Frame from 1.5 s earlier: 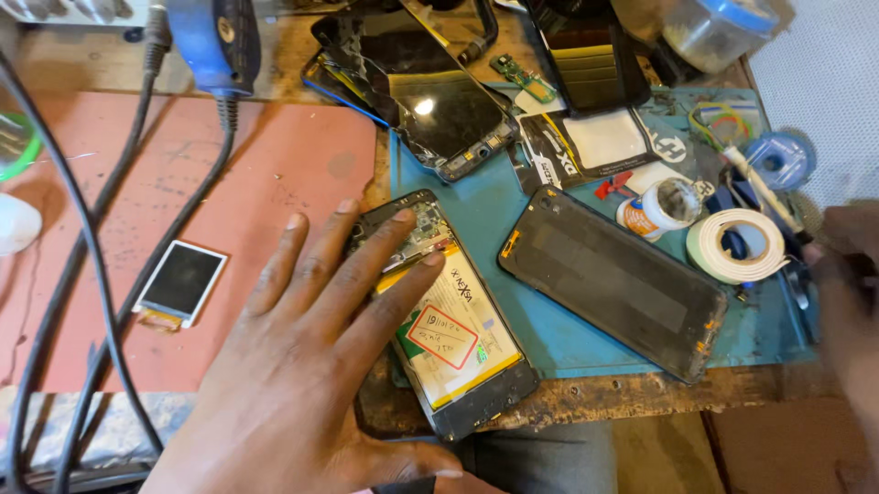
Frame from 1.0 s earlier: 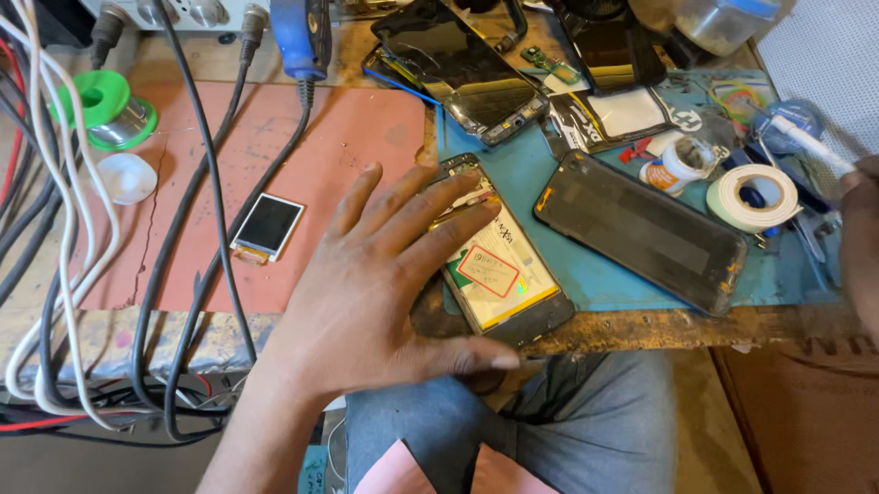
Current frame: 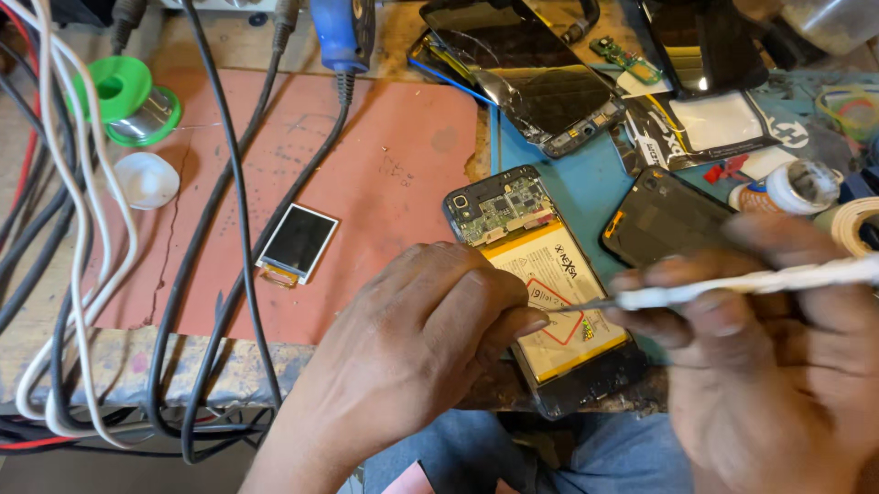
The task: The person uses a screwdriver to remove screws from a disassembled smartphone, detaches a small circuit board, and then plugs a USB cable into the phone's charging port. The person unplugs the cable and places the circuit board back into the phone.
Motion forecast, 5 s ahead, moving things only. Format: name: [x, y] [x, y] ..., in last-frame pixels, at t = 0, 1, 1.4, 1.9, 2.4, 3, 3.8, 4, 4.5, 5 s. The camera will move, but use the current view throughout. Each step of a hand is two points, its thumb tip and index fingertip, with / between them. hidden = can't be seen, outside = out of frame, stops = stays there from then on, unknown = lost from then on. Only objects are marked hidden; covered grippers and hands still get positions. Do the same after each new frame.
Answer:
white precision screwdriver: [735, 285] [767, 356] [751, 352] [741, 343] [743, 354] [735, 334] [722, 347] [702, 345] [691, 296] [675, 248]
opened smartphone with exposed battery: [544, 285] [542, 274] [543, 275] [541, 275] [537, 275] [541, 274] [538, 278] [540, 283] [519, 298] [484, 262]
left hand: [532, 327]/[505, 294] [573, 423]/[530, 296] [571, 419]/[531, 290] [569, 415]/[530, 282] [571, 417]/[529, 284] [567, 414]/[529, 286] [555, 433]/[607, 271] [508, 408]/[612, 275] [527, 398]/[567, 318] [492, 355]/[547, 238]
right hand: [755, 336]/[762, 295] [709, 344]/[710, 329] [679, 382]/[705, 340] [642, 345]/[693, 280] [692, 373]/[686, 353] [671, 336]/[779, 254] [653, 387]/[847, 345] [650, 393]/[793, 344] [639, 329]/[781, 263] [632, 293]/[756, 174]

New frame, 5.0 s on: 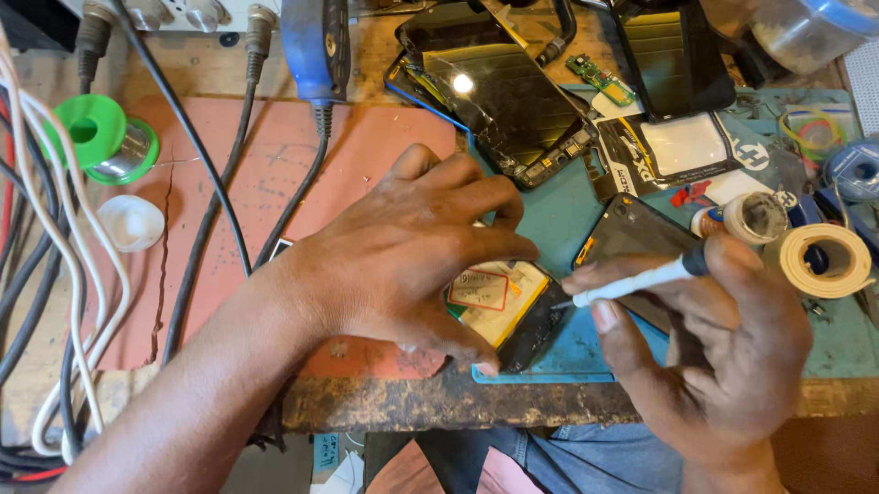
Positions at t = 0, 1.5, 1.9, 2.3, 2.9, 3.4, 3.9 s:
white precision screwdriver: [639, 283] [601, 215] [583, 205] [588, 220] [583, 251] [666, 229] [649, 228]
opened smartphone with exposed battery: [467, 281] [438, 254] [418, 258] [414, 253] [424, 248] stops
left hand: [475, 369]/[525, 258] [488, 369]/[461, 230] [464, 369]/[419, 332] [507, 327]/[430, 265] [487, 357]/[420, 280] [494, 354]/[428, 281] [498, 351]/[429, 279]
right hand: [601, 315]/[707, 230] [549, 248]/[653, 174] [551, 227]/[627, 153] [558, 252]/[628, 182] [562, 299]/[631, 208] [628, 275]/[780, 192] [611, 268]/[744, 205]

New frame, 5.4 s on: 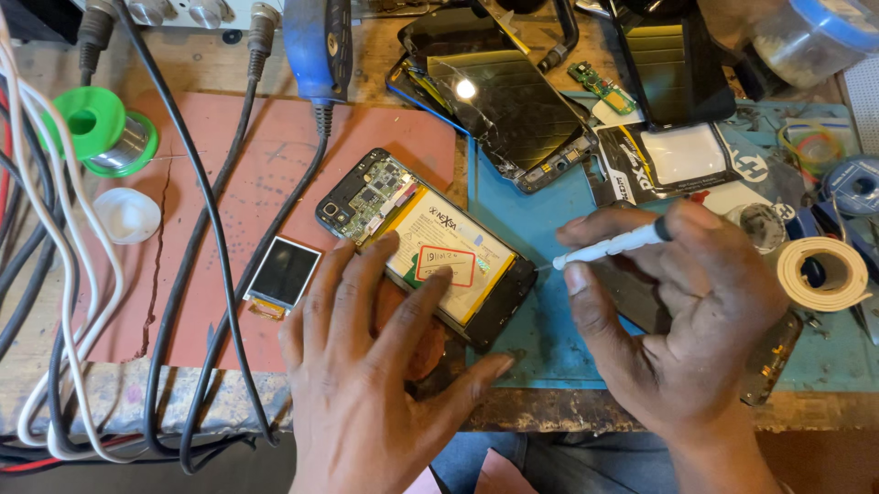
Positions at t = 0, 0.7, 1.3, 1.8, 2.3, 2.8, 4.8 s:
white precision screwdriver: [611, 247] [602, 236] [590, 242] [619, 239] [622, 239] [629, 232] [630, 234]
opened smartphone with exposed battery: [426, 250] [422, 285] [424, 286] [434, 290] stops
small LCD screen module: [283, 273] [283, 273] [283, 273] [285, 295] [274, 288] [204, 268] [185, 167]
left hand: [500, 366]/[431, 273] [447, 308]/[333, 222] [489, 360]/[387, 217] [304, 320]/[273, 252] [285, 334]/[236, 297] [166, 311]/[164, 298] [453, 393]/[426, 365]
right hand: [578, 275]/[667, 192] [578, 266]/[669, 191] [559, 274]/[641, 200] [582, 263]/[675, 212] [590, 264]/[692, 215] [595, 254]/[687, 216] [599, 264]/[711, 181]

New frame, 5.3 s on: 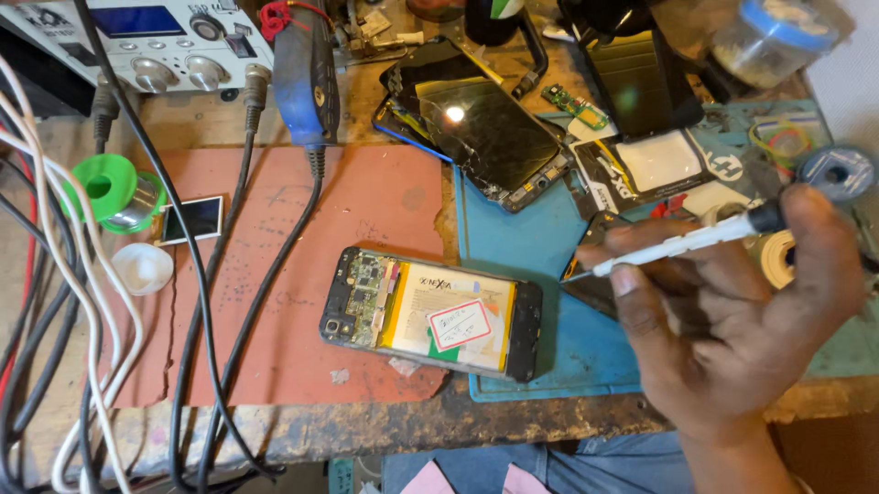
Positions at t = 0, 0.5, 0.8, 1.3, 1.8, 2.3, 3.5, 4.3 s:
white precision screwdriver: [683, 244] [713, 227] [782, 253] [630, 290] [685, 283] [807, 240] [579, 390] [594, 369]
right hand: [637, 276]/[785, 221] [675, 248]/[694, 220] [725, 261]/[731, 247] [585, 310]/[601, 279] [629, 292]/[650, 262] [768, 256]/[769, 232] [552, 396]/[613, 331] [575, 399]/[652, 333]

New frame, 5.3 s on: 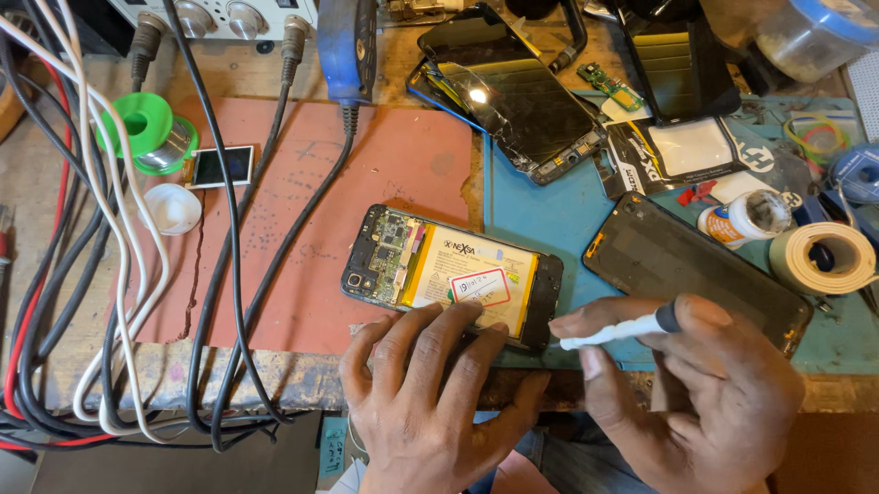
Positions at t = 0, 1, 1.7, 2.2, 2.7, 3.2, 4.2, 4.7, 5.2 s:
white precision screwdriver: [621, 331] [647, 322] [760, 237] [683, 323] [640, 328] [597, 345] [601, 317] [600, 324] [609, 322]
left hand: [529, 370]/[497, 325] [532, 366]/[497, 324] [539, 363]/[500, 323] [539, 366]/[500, 325] [535, 369]/[501, 325] [531, 371]/[500, 323] [545, 360]/[528, 318] [540, 354]/[535, 319] [542, 348]/[527, 315]
right hand: [593, 362]/[689, 309] [604, 359]/[742, 278] [768, 236]/[721, 234] [641, 333]/[738, 263] [594, 332]/[702, 251] [567, 371]/[639, 299] [573, 356]/[641, 270] [574, 361]/[648, 266] [570, 348]/[669, 259]

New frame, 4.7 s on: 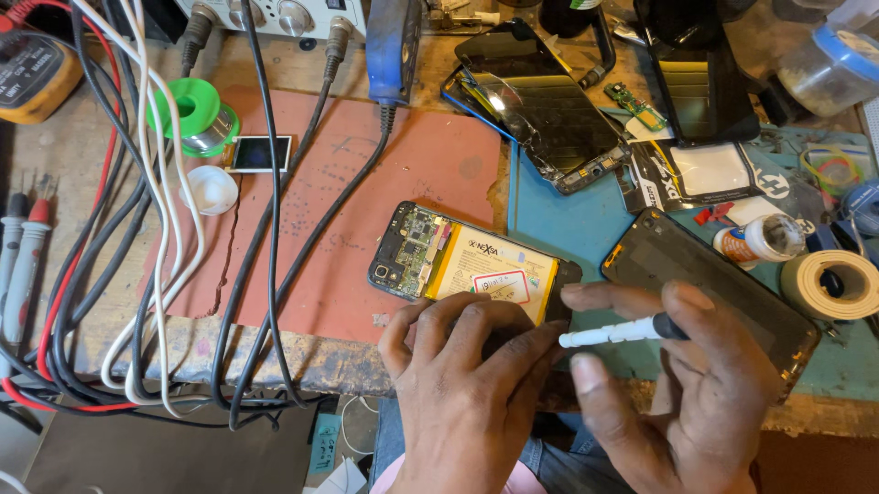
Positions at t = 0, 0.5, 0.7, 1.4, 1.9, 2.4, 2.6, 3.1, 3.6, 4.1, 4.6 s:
white precision screwdriver: [615, 333] [623, 333] [659, 315] [797, 253] [719, 286] [678, 281] [669, 283] [650, 268] [641, 273] [624, 274] [637, 271]
left hand: [551, 360]/[549, 326] [553, 356]/[541, 321] [565, 368]/[527, 312] [582, 354]/[537, 291] [583, 346]/[537, 293] [580, 350]/[537, 294] [580, 348]/[537, 292] [578, 345]/[542, 290] [567, 320]/[581, 285] [562, 320]/[568, 286] [574, 312]/[558, 286]
right hand: [586, 369]/[666, 279] [580, 357]/[687, 273] [609, 344]/[756, 258] [827, 242]/[812, 231] [685, 294]/[796, 249] [641, 297]/[759, 247] [624, 303]/[738, 242] [629, 298]/[709, 227] [590, 316]/[702, 227] [581, 302]/[677, 222] [595, 298]/[696, 221]

